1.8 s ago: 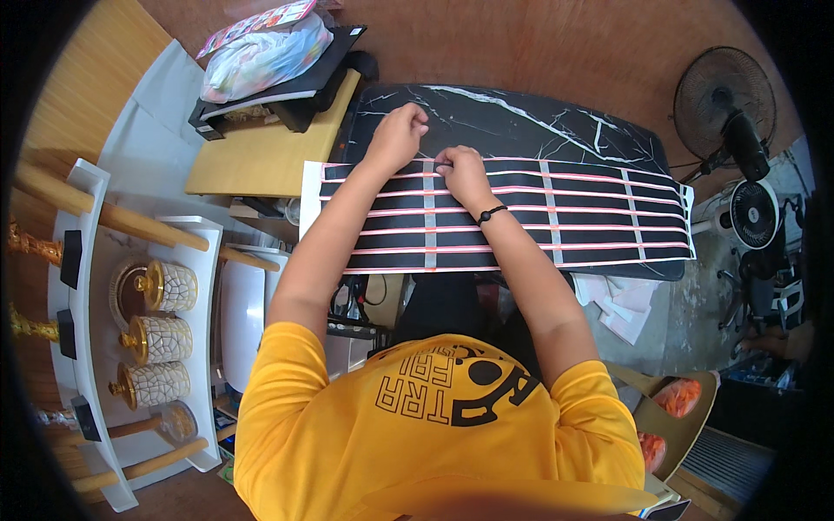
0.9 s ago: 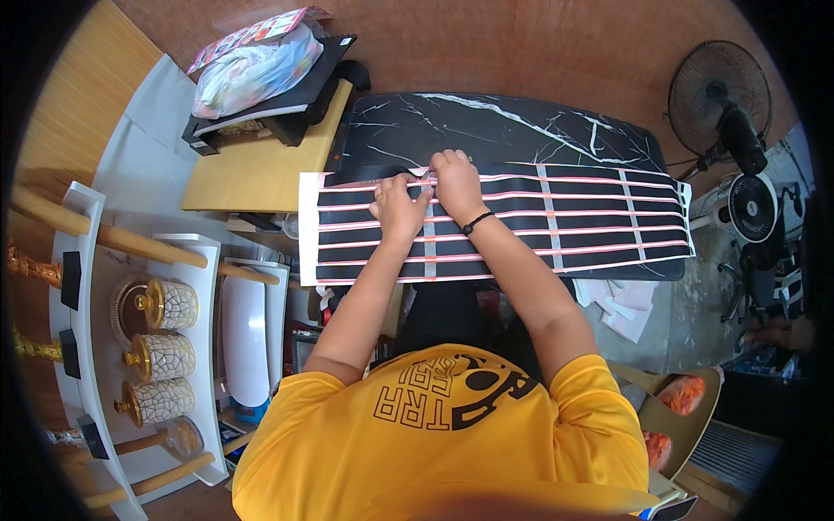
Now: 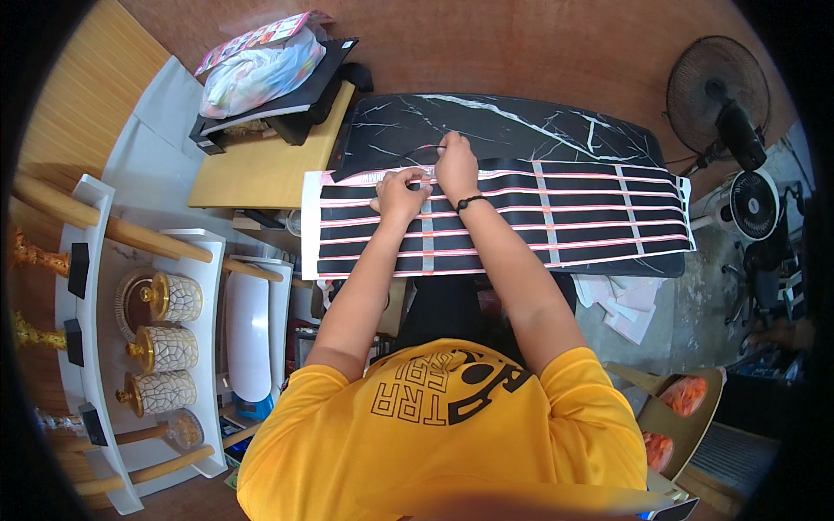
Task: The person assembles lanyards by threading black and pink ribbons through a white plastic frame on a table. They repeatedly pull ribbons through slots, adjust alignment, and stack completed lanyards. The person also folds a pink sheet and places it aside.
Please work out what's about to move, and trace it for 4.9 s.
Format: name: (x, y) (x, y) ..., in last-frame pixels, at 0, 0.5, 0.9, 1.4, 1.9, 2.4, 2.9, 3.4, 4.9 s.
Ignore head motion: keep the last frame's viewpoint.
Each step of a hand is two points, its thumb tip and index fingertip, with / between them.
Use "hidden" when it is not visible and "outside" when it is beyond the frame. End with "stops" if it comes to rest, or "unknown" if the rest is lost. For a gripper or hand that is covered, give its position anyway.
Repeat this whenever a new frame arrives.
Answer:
black and red ribbon: (463, 242) (463, 242) (463, 242) (463, 242) (463, 242) (463, 242) (463, 242) (503, 232) (505, 232)
black and red ribbon: (469, 263) (469, 263) (469, 263) (469, 263) (469, 263) (469, 263) (469, 263) (469, 263) (512, 254)
translucent tape strip with red marks: (427, 224) (427, 226) (427, 232) (426, 228) (422, 233) (417, 245) (405, 250) (404, 258) (370, 263)
left hand: (427, 190)/(419, 176) (422, 185)/(419, 182) (419, 218)/(417, 214) (420, 238)/(416, 238) (413, 255)/(410, 255) (402, 267)/(399, 267) (381, 266)/(377, 272) (384, 280)/(379, 283) (296, 254)/(276, 246)
right hand: (440, 155)/(443, 144) (433, 180)/(436, 178) (433, 173)/(435, 171) (437, 186)/(442, 185) (432, 202)/(434, 200) (440, 222)/(438, 212) (434, 226)/(439, 224) (438, 229)/(440, 219) (437, 242)/(435, 217)

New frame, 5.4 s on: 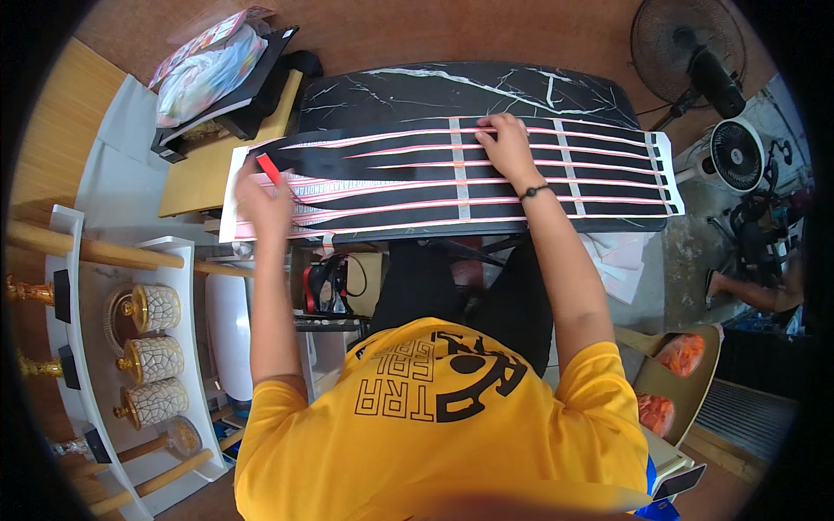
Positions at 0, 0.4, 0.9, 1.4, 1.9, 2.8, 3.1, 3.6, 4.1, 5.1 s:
black and red ribbon: (420, 124) (440, 125) (447, 130) (447, 130) (447, 130) (463, 125) (458, 117) (441, 102) stops
black and red ribbon: (420, 139) (444, 141) (438, 136) stops
black and red ribbon: (421, 156) (440, 158) (446, 155) stops
black and red ribbon: (422, 173) (432, 176) (444, 174) stops
black and red ribbon: (424, 193) (431, 196) (442, 194) stops
translucent tape strip with red marks: (461, 171) (460, 170) (459, 170) (459, 171) (463, 170) (470, 187) (470, 187) (470, 187) (469, 182) (466, 177)
small torn scrap of tape: hidden hidden hidden hidden hidden hidden hidden hidden (461, 143) (451, 161)
left hand: (290, 179)/(260, 160) (445, 133)/(443, 114) (457, 120)/(450, 120) (457, 121)/(451, 124) (450, 94)/(446, 89) (473, 176)/(471, 151) (473, 175)/(470, 151) (463, 134)/(456, 125) (454, 146)/(452, 140) (442, 152)/(447, 151)
right hand: (478, 136)/(480, 125) (462, 129)/(468, 118) (462, 132)/(467, 119) (455, 130)/(464, 126) (467, 129)/(467, 125) (472, 120)/(468, 117) (474, 112)/(474, 110) (476, 140)/(477, 127) (471, 143)/(472, 137) (484, 134)/(479, 129)

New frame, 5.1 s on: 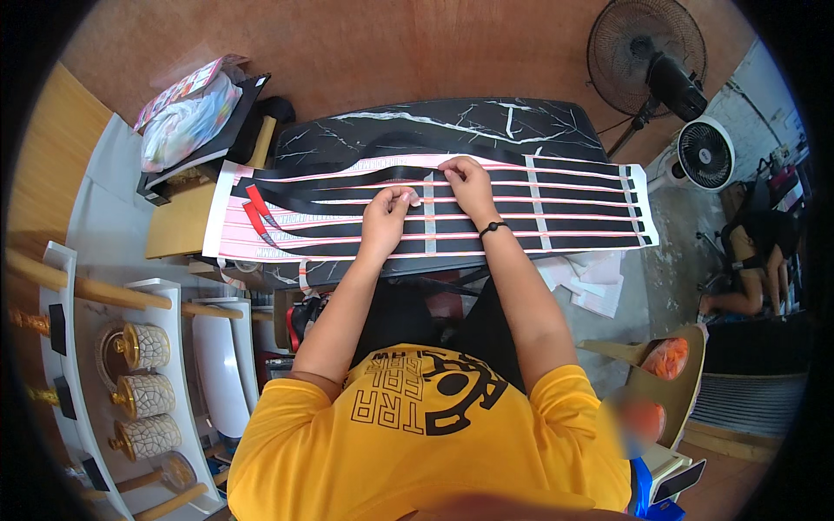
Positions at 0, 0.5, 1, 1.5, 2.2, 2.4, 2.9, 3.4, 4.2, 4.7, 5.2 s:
small torn scrap of tape: (416, 202) (318, 239) (286, 447) (348, 484) (351, 483) stops
left hand: (406, 194)/(412, 192) (309, 241)/(307, 236) (289, 444)/(282, 446) (349, 487)/(353, 492) stops
right hand: (447, 172)/(442, 167) (454, 170)/(451, 166) (463, 160)/(460, 153) stops

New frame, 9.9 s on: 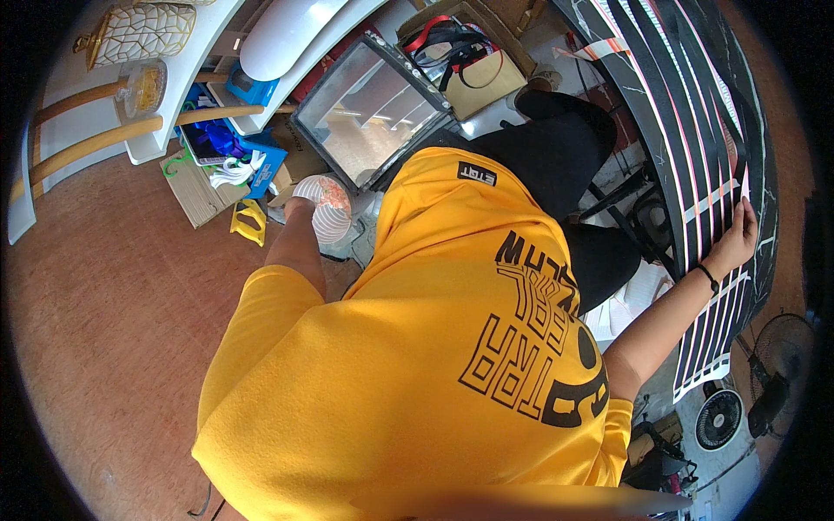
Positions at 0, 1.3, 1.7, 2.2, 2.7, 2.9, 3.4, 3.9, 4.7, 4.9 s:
black and red ribbon: (726, 145) (726, 145) (726, 145) (736, 169) (761, 181) (766, 186) (775, 197) (790, 213) stops
black and red ribbon: (710, 152) (710, 152) (710, 152) (710, 152) (710, 152) (710, 152) (710, 152) (720, 158) (738, 167) (738, 167)
translucent tape strip with red marks: (710, 199) (710, 199) (710, 199) (710, 199) (710, 199) (710, 199) (702, 200) (714, 216) (714, 202) (712, 208)
left hand: (309, 210)/(304, 210) (398, 36)/(397, 39) (718, 170)/(735, 160) (740, 159)/(744, 160) (720, 161)/(730, 164) (719, 168)/(725, 168) (715, 170)/(718, 170) (698, 188)/(698, 187) (691, 178)/(691, 172) (688, 192)/(687, 187)
right hand: (741, 204)/(745, 197) (730, 195)/(735, 191) (727, 193)/(736, 187) (713, 174)/(756, 188) (716, 180)/(755, 192) (717, 182)/(749, 189) (716, 181)/(722, 183) (722, 173)/(723, 180) (725, 200)/(724, 197) (706, 196)/(708, 197)

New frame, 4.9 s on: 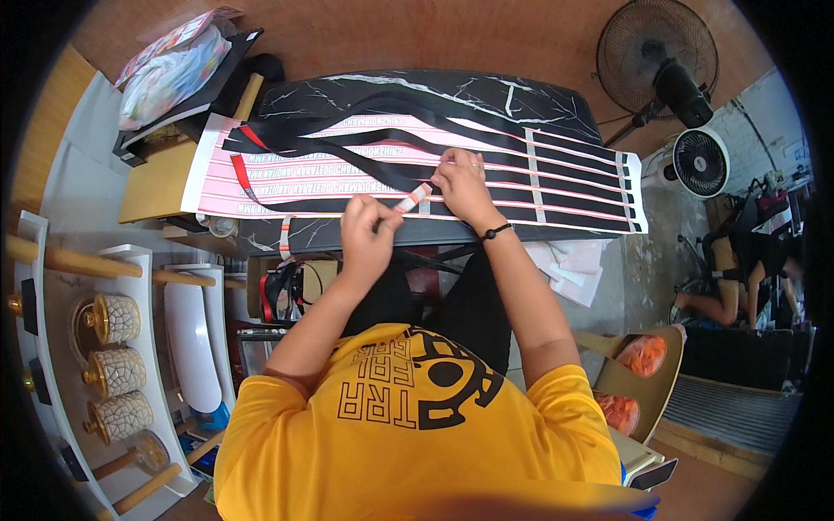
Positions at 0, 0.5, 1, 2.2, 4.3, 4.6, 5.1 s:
long pink printed paper sheet: (422, 168) (422, 168) (426, 166) (438, 163) (451, 185) stops
black and red ribbon: (412, 138) (412, 138) (412, 138) (417, 144) (481, 160) stops
black and red ribbon: (414, 173) (417, 176) (416, 168) (417, 168) (463, 181) stops
black and red ribbon: (437, 191) (427, 190) (417, 186) (422, 188) (453, 203) stops
black and red ribbon: (412, 208) (412, 208) (415, 203) (421, 206) (453, 222) stops
translucent tape strip with red marks: (416, 197) (407, 215) (403, 254) (406, 247) stops
left hand: (398, 218)/(391, 219) (390, 241)/(384, 242) (385, 301)/(379, 300) (363, 216)/(357, 186) (499, 134)/(496, 134) (500, 131)/(494, 130) (500, 130)/(490, 125)
right hand: (435, 179)/(439, 175) (437, 192)/(441, 181) (435, 190)/(437, 182) (520, 135)/(528, 126) (499, 145)/(508, 142) stops

